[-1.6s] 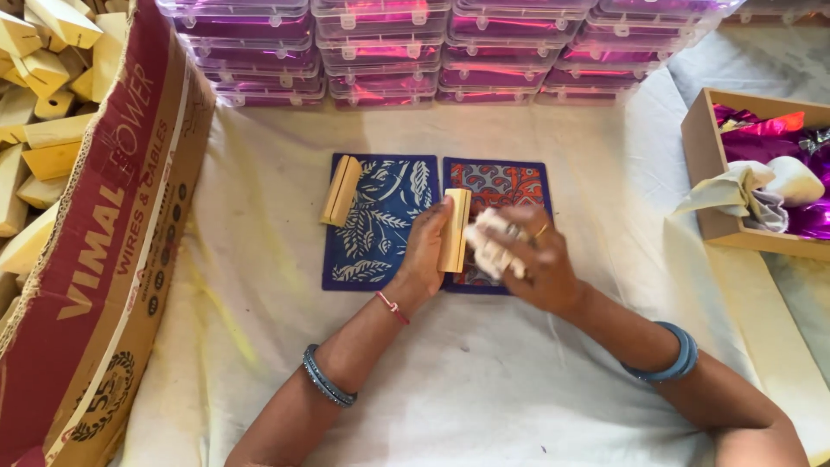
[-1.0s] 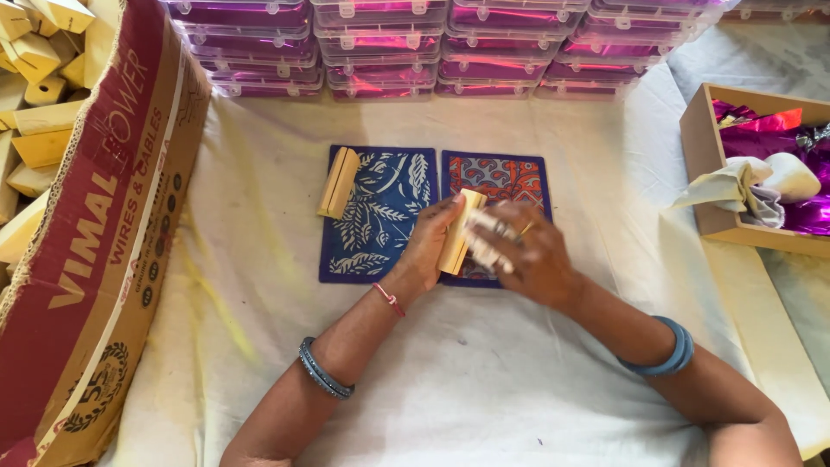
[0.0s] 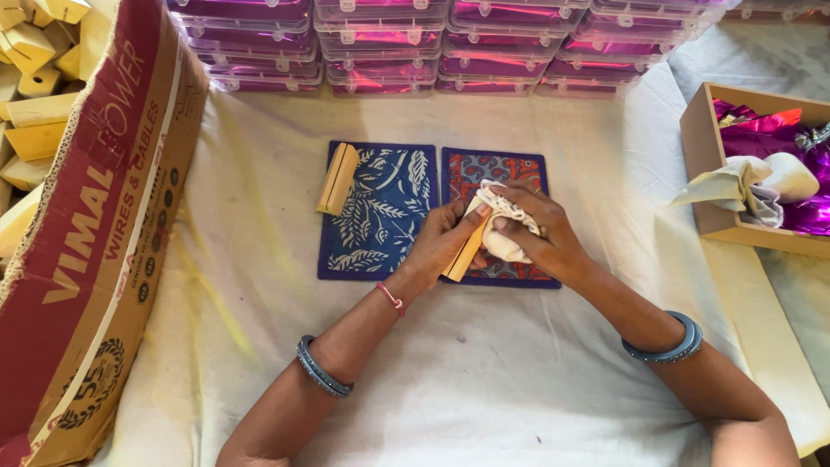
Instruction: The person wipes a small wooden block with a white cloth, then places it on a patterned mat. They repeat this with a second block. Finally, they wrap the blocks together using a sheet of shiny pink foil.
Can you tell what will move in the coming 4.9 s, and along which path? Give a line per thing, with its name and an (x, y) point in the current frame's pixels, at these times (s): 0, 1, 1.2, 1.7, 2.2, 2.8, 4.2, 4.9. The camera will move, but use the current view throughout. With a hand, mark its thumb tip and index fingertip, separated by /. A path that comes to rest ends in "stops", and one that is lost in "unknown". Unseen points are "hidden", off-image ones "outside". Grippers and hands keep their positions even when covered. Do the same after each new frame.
grooved wooden block: (471, 243) (461, 237) (458, 227) (459, 230) (462, 232) (470, 240) (463, 207) (483, 202)
crumpled white wiping cloth: (503, 223) (489, 231) (476, 261) (493, 228) (484, 247) (504, 221) (508, 226) (500, 221)
left hand: (482, 208)/(490, 220) (462, 192)/(481, 187) (457, 190)/(472, 182) (457, 188)/(480, 202) (459, 191)/(476, 214) (484, 204)/(498, 212) (446, 185)/(435, 182) (469, 199)/(487, 226)
right hand: (499, 225)/(489, 191) (493, 246)/(477, 207) (480, 277)/(459, 239) (498, 240)/(483, 201) (477, 256)/(476, 220) (499, 224)/(497, 191) (504, 224)/(508, 203) (501, 230)/(493, 193)

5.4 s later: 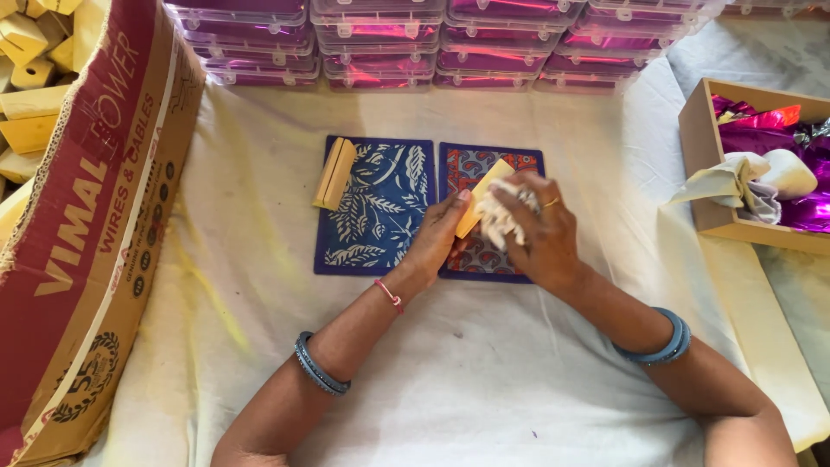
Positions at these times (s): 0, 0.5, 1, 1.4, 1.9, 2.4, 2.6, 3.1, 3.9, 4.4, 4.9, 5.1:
grooved wooden block: (481, 198) (485, 196) (485, 208) (490, 198) (492, 206) (470, 195) (469, 196) (475, 210) (492, 188) (489, 169) (495, 164) (512, 159)
crumpled white wiping cloth: (503, 215) (505, 218) (515, 210) (499, 239) (536, 196) (492, 252) (512, 223) (500, 232) (563, 186) (557, 183) (525, 195) (532, 200)
left hand: (464, 192)/(483, 209) (469, 197)/(484, 180) (476, 196)/(492, 213) (470, 192)/(490, 199) (474, 186)/(497, 213) (466, 184)/(475, 199) (465, 188)/(473, 198) (469, 187)/(489, 197) (495, 204)/(484, 165) (471, 177)/(486, 138) (466, 175)/(474, 146) (472, 185)/(477, 150)
right hand: (510, 226)/(493, 189) (505, 231)/(495, 192) (509, 201)/(515, 172) (491, 246)/(484, 214) (529, 192)/(536, 165) (490, 273)/(467, 246) (518, 232)/(510, 198) (501, 246)/(485, 211) (575, 168)/(582, 154) (567, 163)/(575, 151) (526, 193)/(527, 172) (517, 218)/(529, 178)

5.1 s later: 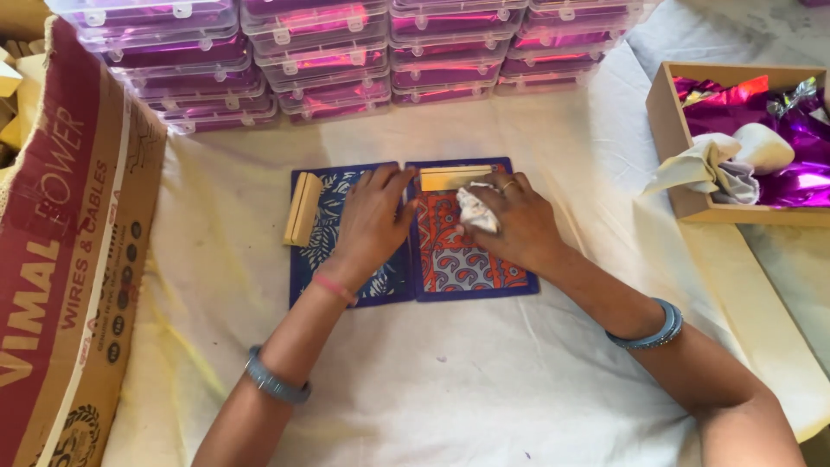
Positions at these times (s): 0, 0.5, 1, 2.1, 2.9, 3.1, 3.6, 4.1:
crumpled white wiping cloth: (477, 209) (506, 185) (534, 184) stops
left hand: (415, 204)/(412, 170) (432, 266)/(427, 227) stops
right hand: (466, 228)/(471, 187) (490, 197)/(510, 174) (603, 107)/(614, 95) (689, 111)/(709, 99) (725, 101)/(728, 93) (730, 105)/(729, 97) (676, 103)/(697, 91) (710, 96)/(713, 88)

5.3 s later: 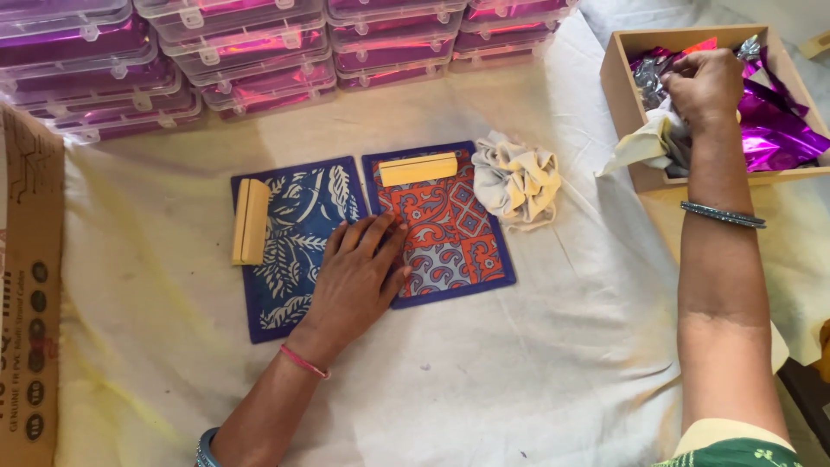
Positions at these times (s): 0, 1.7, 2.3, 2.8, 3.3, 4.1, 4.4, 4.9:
pink and silver foil sheet: (661, 78) (677, 27) (396, 284) (399, 294) (391, 293) (384, 290) (384, 283) (371, 249)
left hand: (409, 268)/(401, 227) (412, 259)/(406, 221) (322, 197)/(356, 191) (354, 223)/(354, 214) (349, 224)/(335, 202) (415, 272)/(403, 223) (417, 272)/(406, 224) (408, 246)/(396, 199)
right hand: (664, 79)/(671, 68) outside (473, 190)/(474, 196) (448, 212)/(454, 184) (455, 213)/(458, 210) (437, 225)/(429, 200) (439, 187)/(425, 158) (438, 174)/(434, 149)

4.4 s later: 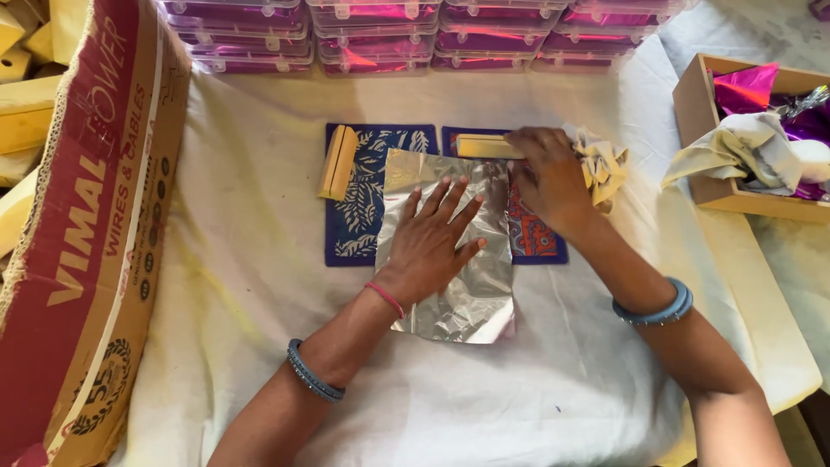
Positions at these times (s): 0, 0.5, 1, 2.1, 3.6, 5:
grooved wooden block: (490, 147) (491, 144) (534, 106) (434, 192) (455, 158) (474, 144)
pink and silver foil sheet: (449, 246) (441, 215) (442, 202) (440, 206) (451, 217) (449, 217)
left hand: (482, 241)/(478, 197) (476, 217)/(472, 174) (468, 203)/(475, 163) (483, 219)/(485, 170) (478, 283)/(476, 209) (484, 262)/(480, 208)
right hand: (517, 168)/(510, 139) (511, 160)/(511, 136) (549, 110)/(562, 96) (456, 189)/(464, 171) (477, 166)/(473, 142) (484, 160)/(487, 133)

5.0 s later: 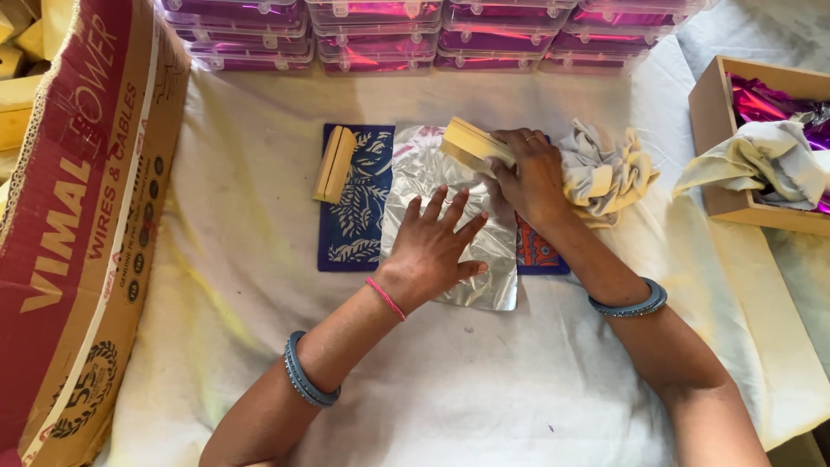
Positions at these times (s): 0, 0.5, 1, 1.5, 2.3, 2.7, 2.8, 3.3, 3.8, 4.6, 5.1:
grooved wooden block: (479, 147) (460, 167) (462, 162) (459, 160) (461, 159) (464, 157) (464, 157) (465, 164) (464, 168) (466, 176) (463, 179)
crumpled white wiping cloth: (606, 174) (606, 174) (606, 174) (606, 174) (606, 174) (606, 174) (606, 174) (606, 174) (606, 174) (630, 165) (636, 191)
pink and silver foil sheet: (451, 221) (452, 217) (452, 218) (451, 218) (455, 220) (456, 220) (456, 219) (460, 217) (460, 226) (462, 231) (456, 241)
left hand: (485, 268)/(483, 213) (485, 270)/(483, 214) (483, 271)/(485, 214) (482, 270)/(483, 213) (483, 234)/(471, 198) (461, 174)/(468, 144) (460, 171)/(467, 142) (448, 169)/(462, 149) (450, 175)/(453, 112) (447, 168)/(447, 165) (446, 164)/(450, 161)
right hand: (489, 163)/(493, 136) (483, 164)/(480, 153) (474, 169)/(469, 147) (468, 166)/(463, 145) (504, 147)/(503, 123) (504, 151)/(502, 125) (504, 151)/(502, 127) (503, 141)/(505, 137) (507, 155)/(502, 151) (515, 152)/(519, 147) (636, 192)/(631, 175)

